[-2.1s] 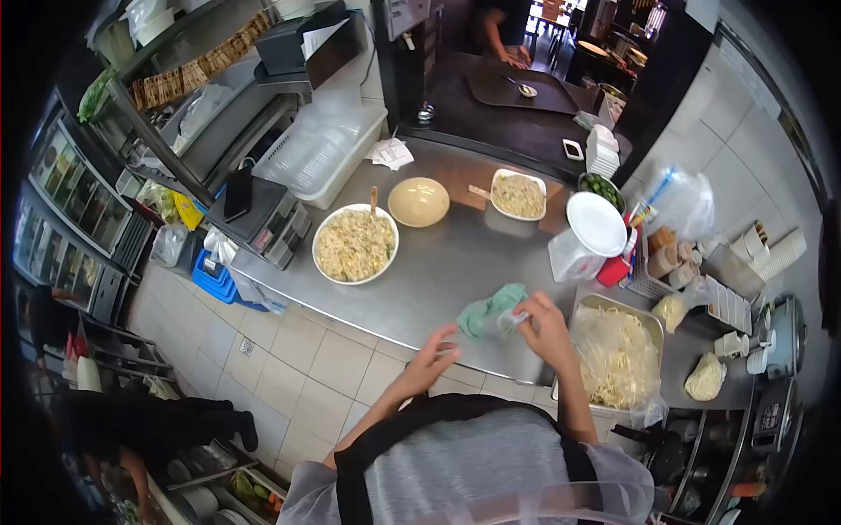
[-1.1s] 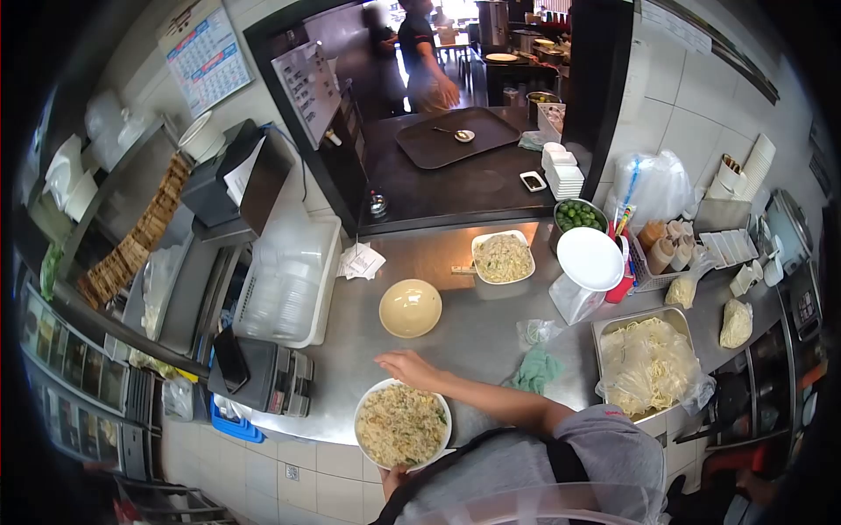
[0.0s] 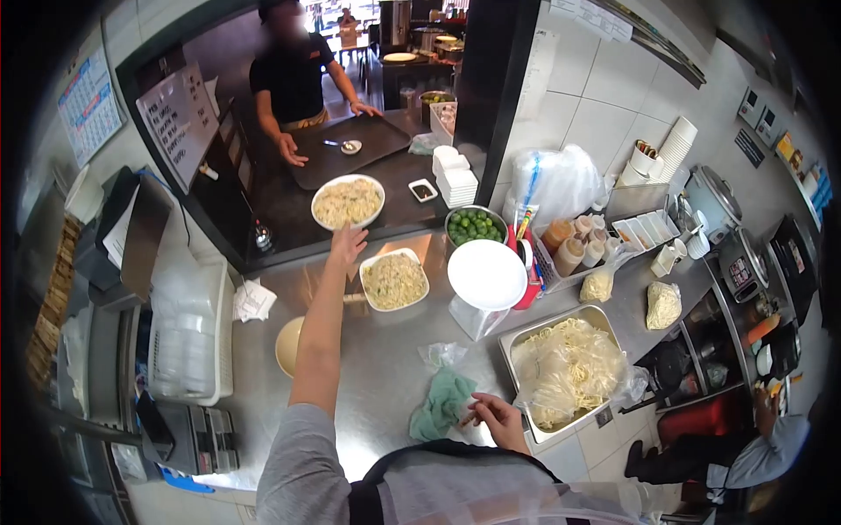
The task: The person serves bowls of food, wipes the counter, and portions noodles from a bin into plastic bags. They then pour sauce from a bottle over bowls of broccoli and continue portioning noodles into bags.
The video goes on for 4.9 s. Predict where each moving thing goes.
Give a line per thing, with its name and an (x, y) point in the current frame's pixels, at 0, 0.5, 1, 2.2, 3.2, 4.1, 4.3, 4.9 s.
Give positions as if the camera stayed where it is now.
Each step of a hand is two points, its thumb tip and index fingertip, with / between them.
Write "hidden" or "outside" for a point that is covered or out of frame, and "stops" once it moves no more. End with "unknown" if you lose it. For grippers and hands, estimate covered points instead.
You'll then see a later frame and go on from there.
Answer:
round white bowl of fried rice: (348, 202) (322, 156) stops
square white bowl of fried rice: (394, 280) (393, 280) (353, 379) hidden hidden hidden hidden hidden
wooden clothespin: (468, 408) (482, 430) (455, 464) hidden (334, 436) (314, 412) stops
left hand: (350, 222)/(349, 223) (378, 297)/(382, 296) (345, 404)/(339, 394) unknown
right hand: (479, 407)/(474, 396) (492, 415)/(483, 405) (455, 442)/(443, 436) (428, 484)/(433, 486) (342, 442)/(343, 438) (335, 426)/(327, 416) (389, 359)/(381, 338) (555, 38)/(548, 15)

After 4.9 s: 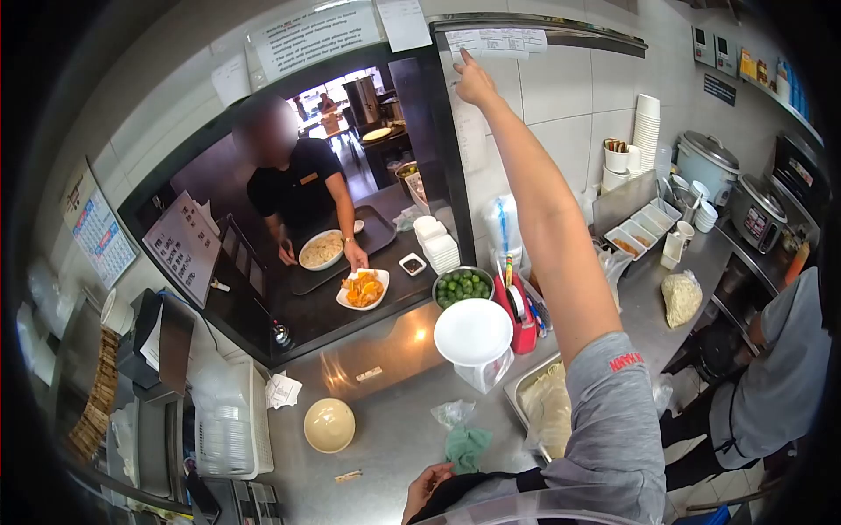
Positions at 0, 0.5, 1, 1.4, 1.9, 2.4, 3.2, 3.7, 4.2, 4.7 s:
white paper order ticket: (463, 45) (463, 52) (366, 435) (260, 371) (272, 385) (278, 393) stops
left hand: (448, 475)/(451, 464) (460, 464)/(458, 455) (405, 444)/(392, 425) (269, 374)/(265, 367) (273, 386)/(269, 378) (281, 415)/(265, 402) (642, 502)/(706, 469) unknown
right hand: (464, 84)/(451, 64) (453, 87)/(449, 70) (455, 454)/(423, 457) (426, 500)/(403, 484) (425, 488)/(408, 471) (425, 494)/(410, 480) (523, 501)/(502, 491) (580, 489)/(643, 475) unknown

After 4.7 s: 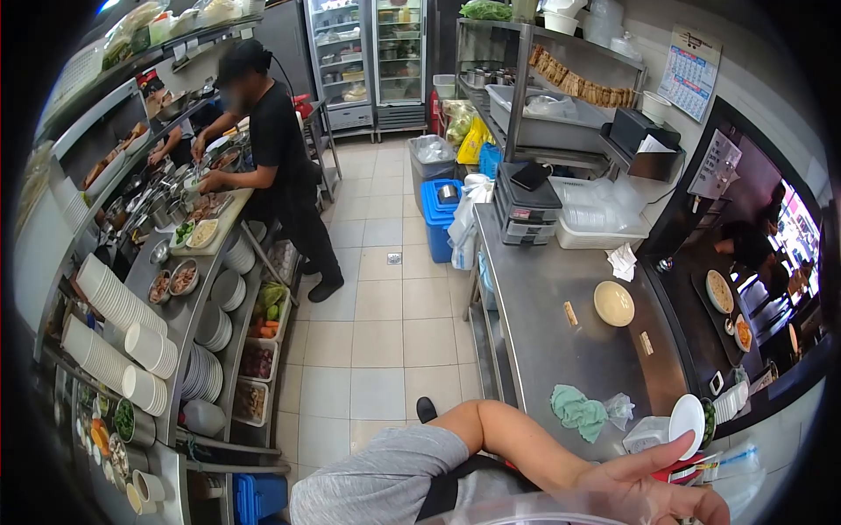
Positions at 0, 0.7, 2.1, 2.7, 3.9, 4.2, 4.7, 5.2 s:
large clear plastic bag: (609, 505) (609, 505) (609, 505) (609, 505) (609, 502) (633, 506) outside (621, 501)
right hand: (536, 397)/(569, 364) (507, 469)/(517, 448) outside outside outside outside outside outside

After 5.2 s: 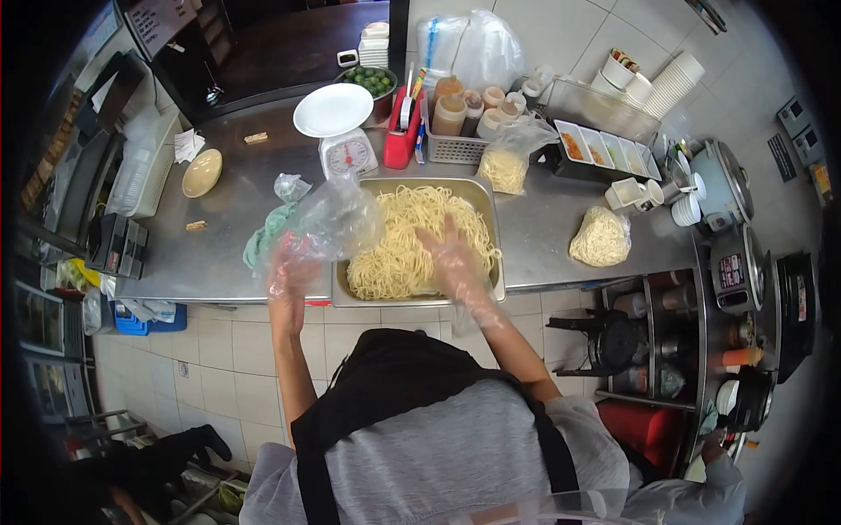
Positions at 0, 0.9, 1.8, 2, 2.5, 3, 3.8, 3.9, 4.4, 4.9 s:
large clear plastic bag: (328, 226) (357, 211) (385, 233) (386, 232) (383, 232) (388, 218) (339, 211) (360, 193) (391, 227) (385, 227)
left hand: (280, 266)/(280, 234) (319, 232)/(354, 218) (391, 261)/(389, 204) (393, 231)/(399, 196) (407, 241)/(408, 192) (422, 210)/(414, 177) (369, 216)/(361, 175) (384, 207)/(380, 172) (408, 224)/(410, 211) (305, 296)/(320, 289)
right hand: (429, 271)/(428, 230) (355, 261)/(357, 236) (413, 258)/(429, 209) (405, 241)/(422, 203) (404, 227)/(416, 202) (418, 224)/(426, 196) (367, 260)/(365, 225) (388, 233)/(391, 202) (383, 255)/(384, 230) (454, 216)/(434, 207)

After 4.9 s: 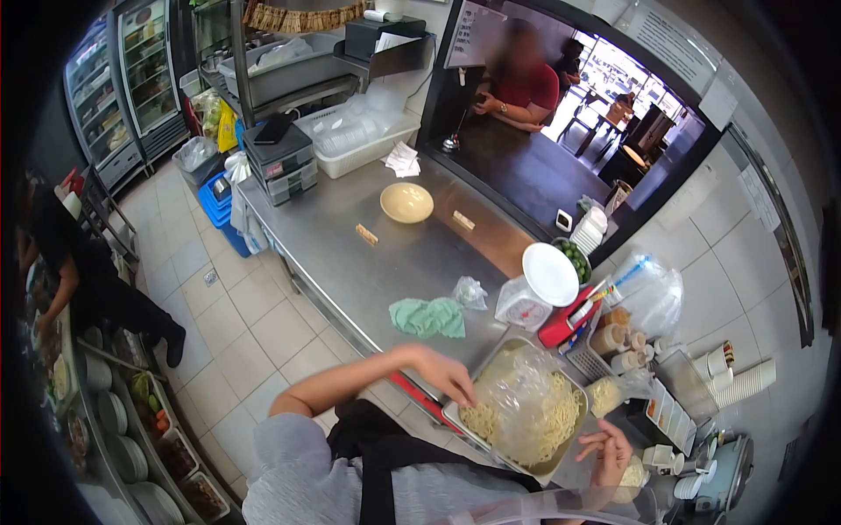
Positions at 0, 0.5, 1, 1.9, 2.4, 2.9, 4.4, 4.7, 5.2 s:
white paper order ticket: hidden (349, 0) (366, 8) (517, 172) (737, 187) (657, 202) (426, 314) (428, 320) (475, 326)
white paper order ticket: hidden hidden hidden (460, 209) (511, 293) (516, 280) (421, 354) (421, 357) (451, 358)
left hand: (461, 406)/(469, 406) (326, 128)/(335, 110) (326, 119)/(327, 113) (462, 200)/(468, 192) (506, 300)/(514, 287) (518, 300)/(510, 271) (425, 331)/(430, 328) (423, 329)/(425, 322) (465, 338)/(466, 332)
right hand: (607, 437)/(597, 422) (446, 177)/(439, 166) (365, 20)/(369, 18) (515, 217)/(507, 187) (729, 207)/(733, 192) (618, 209)/(615, 197) (573, 323)/(572, 323) (565, 319)/(565, 329) (562, 336)/(563, 339)

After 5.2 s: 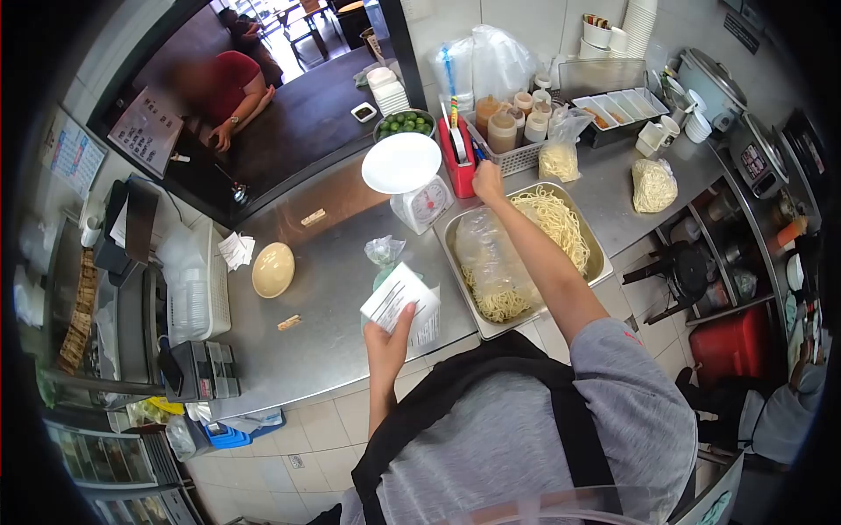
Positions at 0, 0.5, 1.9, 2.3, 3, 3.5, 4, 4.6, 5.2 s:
white paper order ticket: (398, 298) (422, 230) outside outside hidden hidden hidden hidden hidden
white paper order ticket: (424, 327) (441, 272) (404, 307) (352, 337) (249, 420) (179, 399) (117, 319) (114, 250) (122, 285)
white paper order ticket: hidden hidden (90, 229) (90, 229) (88, 237) (148, 393) (115, 290) (117, 229) (105, 236)
left hand: (409, 305)/(407, 297) (433, 241)/(430, 238) (413, 302)/(410, 307) (368, 340)/(358, 331) (253, 423)/(247, 415) (179, 408)/(172, 397) (123, 318)/(125, 331) (120, 253)/(118, 259) (131, 296)/(128, 287)
right hand: (472, 175)/(476, 176) (413, 206)/(406, 204) outside (277, 31)/(268, 13) (95, 250)/(93, 244) (154, 385)/(140, 390) (121, 261)/(119, 261) (128, 207)/(124, 215) (133, 267)/(132, 240)

